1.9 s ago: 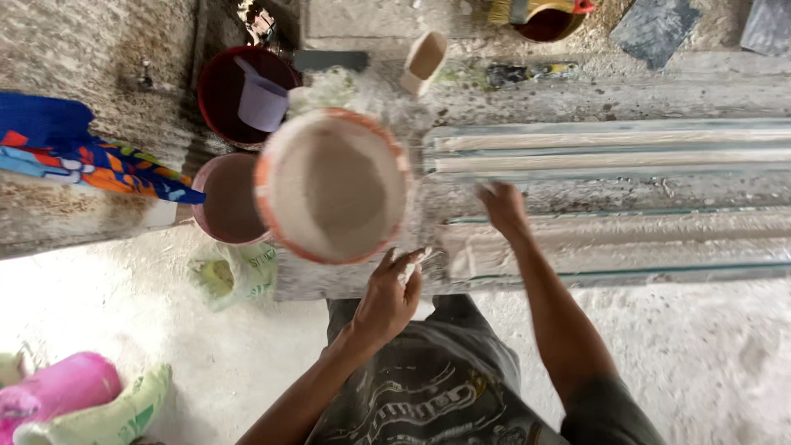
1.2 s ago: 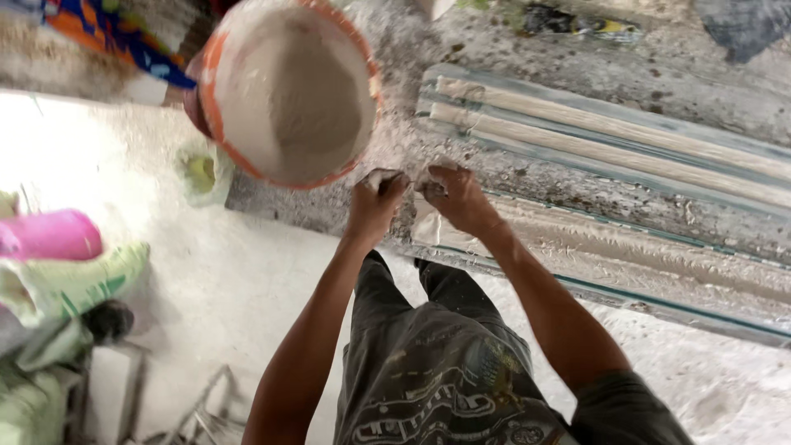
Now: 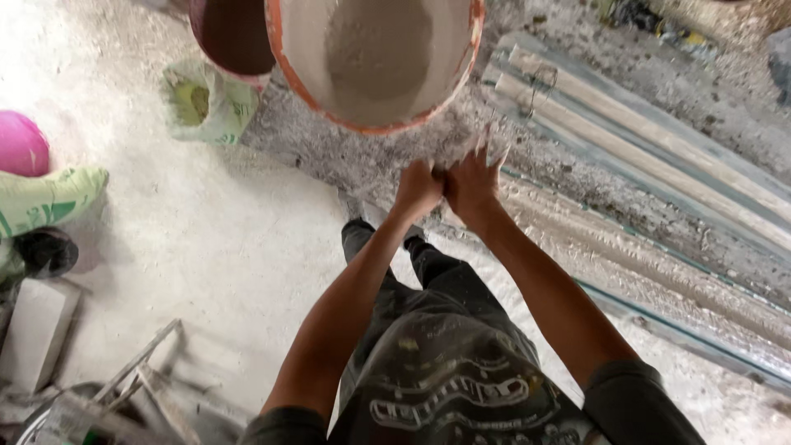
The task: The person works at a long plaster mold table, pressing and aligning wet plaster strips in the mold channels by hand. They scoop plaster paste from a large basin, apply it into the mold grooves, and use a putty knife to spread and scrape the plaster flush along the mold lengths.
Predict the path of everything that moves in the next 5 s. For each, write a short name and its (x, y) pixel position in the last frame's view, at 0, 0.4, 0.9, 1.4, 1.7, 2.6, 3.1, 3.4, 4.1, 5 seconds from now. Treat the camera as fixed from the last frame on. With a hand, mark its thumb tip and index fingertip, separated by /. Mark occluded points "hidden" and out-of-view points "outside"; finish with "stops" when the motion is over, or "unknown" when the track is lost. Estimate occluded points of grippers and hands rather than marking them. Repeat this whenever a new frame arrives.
left hand: (441, 177)/(441, 178) (435, 172)/(427, 174) (419, 156)/(412, 145) (450, 177)/(437, 176) (464, 193)/(439, 175) (465, 178)/(438, 188) (453, 195)/(430, 189) (448, 192)/(427, 202) (489, 154)/(478, 137) (509, 144)/(506, 145)
right hand: (449, 185)/(459, 167) (429, 178)/(438, 155) (427, 160)/(449, 139) (472, 205)/(495, 189) (503, 211)/(526, 198) (448, 236)/(469, 200) (453, 237)/(473, 201) (438, 233)/(457, 199) (581, 253)/(584, 253) (531, 161)/(532, 150)

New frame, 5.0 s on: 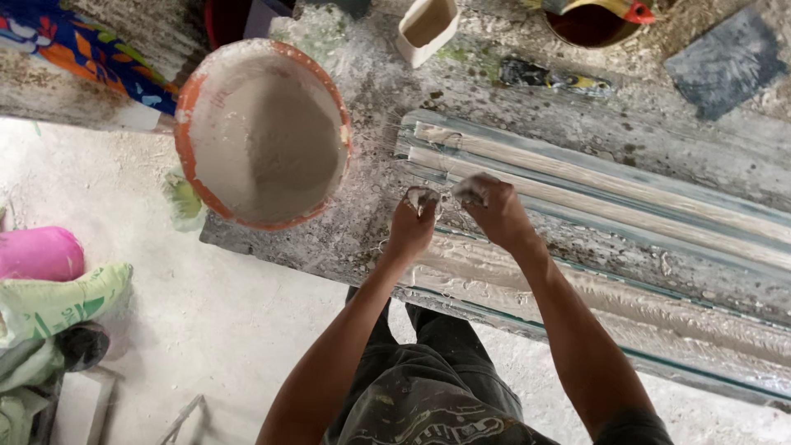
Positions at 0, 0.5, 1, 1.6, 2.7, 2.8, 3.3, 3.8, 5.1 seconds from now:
left hand: (436, 196)/(437, 196) (410, 176)/(408, 172) (409, 172)/(397, 162) (435, 209)/(433, 201) (415, 142)/(390, 133) (423, 143)/(386, 127) (429, 142)/(385, 119) (427, 142)/(393, 112) (398, 181)/(403, 182)
right hand: (463, 207)/(462, 197) (422, 172)/(424, 157) (414, 168)/(418, 160) (439, 179)/(441, 168) (456, 148)/(472, 131) (457, 151)/(473, 129) (505, 152)/(515, 157) (434, 182)/(446, 154) (414, 175)/(418, 180)

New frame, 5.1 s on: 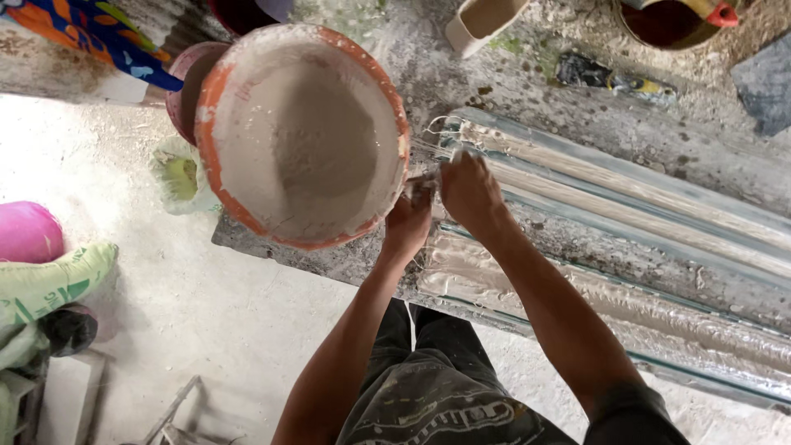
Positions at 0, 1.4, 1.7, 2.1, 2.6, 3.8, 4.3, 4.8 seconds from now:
left hand: (429, 181)/(432, 181) (453, 167)/(407, 144) (455, 167)/(411, 142) (455, 162)/(408, 138) (436, 161)/(413, 144) (433, 265)/(423, 238) (450, 270)/(429, 250) (410, 299)/(398, 278)
right hand: (443, 173)/(446, 179) (491, 175)/(495, 182) (491, 198)/(496, 177) (460, 208)/(478, 179) (465, 208)/(483, 174) (546, 278)/(553, 271) (500, 191)/(500, 180) outside

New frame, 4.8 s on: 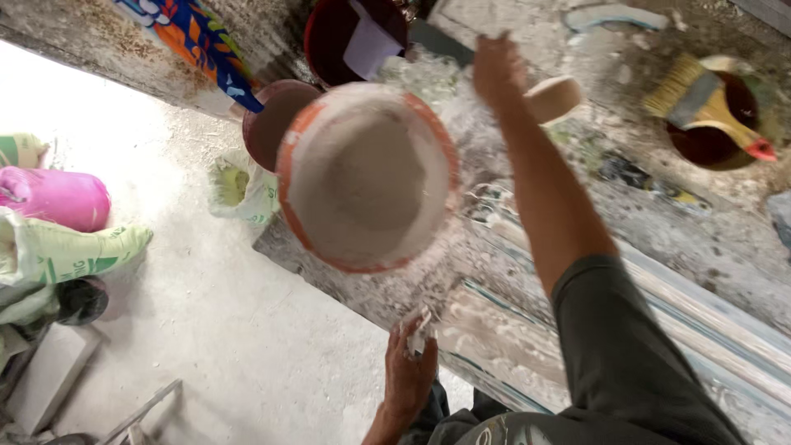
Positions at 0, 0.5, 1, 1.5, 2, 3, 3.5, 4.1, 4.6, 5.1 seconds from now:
long narrow dark scraper blade: (442, 44) (476, 44) (483, 246) (436, 283) (447, 268) (502, 302) (609, 364) outside outside outside
left hand: (429, 340)/(422, 316) (434, 312)/(428, 285) (455, 307)/(449, 292) (419, 327)/(412, 314) (433, 319)/(426, 303) (484, 352)/(478, 336) (602, 419)/(594, 401) outside outside outside
right hand: (480, 69)/(480, 48) (494, 65)/(500, 55) (490, 286)/(469, 280) (459, 260)/(465, 241) (469, 248)/(476, 242) (521, 280)/(533, 278) (640, 348)/(650, 346) outside outside outside

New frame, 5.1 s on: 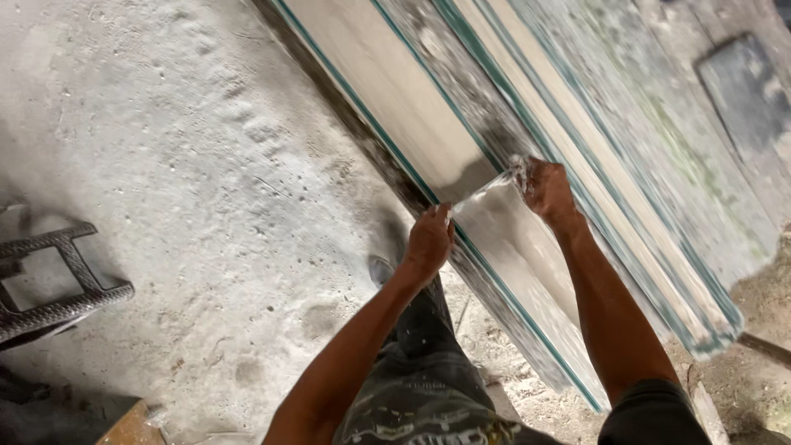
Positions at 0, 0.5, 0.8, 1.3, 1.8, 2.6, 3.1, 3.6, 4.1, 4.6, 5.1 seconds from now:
long narrow dark scraper blade: (483, 190) (571, 309) (611, 363) (616, 398) (456, 312) (290, 44) outside outside outside outside outside
left hand: (454, 216)/(451, 196) (539, 331)/(536, 309) (569, 385)/(568, 361) (572, 412)/(566, 397) (442, 346)/(441, 333) (296, 118)/(313, 118) outside outside outside outside outside
right hand: (520, 173)/(517, 163) (591, 281)/(596, 281) (633, 340)/(649, 323) (650, 370)/(674, 356) (521, 248)/(518, 222) outside outside outside outside outside outside

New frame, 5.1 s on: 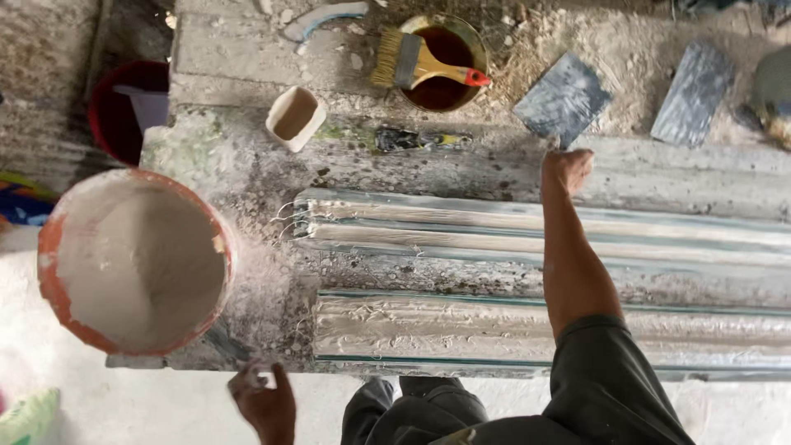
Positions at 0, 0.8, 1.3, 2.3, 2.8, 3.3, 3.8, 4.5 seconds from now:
squarish gray scraper plate: (562, 100) (562, 100) (562, 100) (562, 100) (571, 72) (492, 149) (310, 173) (328, 163)
left hand: (278, 362)/(261, 357) (387, 295)/(375, 267) (477, 270)/(465, 251) (451, 314)/(432, 301) (451, 300)/(429, 285) (480, 231)/(476, 197) (348, 196)/(312, 179) (362, 178)/(333, 160)
right hand: (554, 128)/(584, 147) (514, 258)/(519, 250) (571, 188)/(570, 191) (557, 105)/(563, 61) (579, 94)/(581, 87) (548, 134)/(515, 135) (344, 209)/(327, 165) (350, 207)/(346, 186)

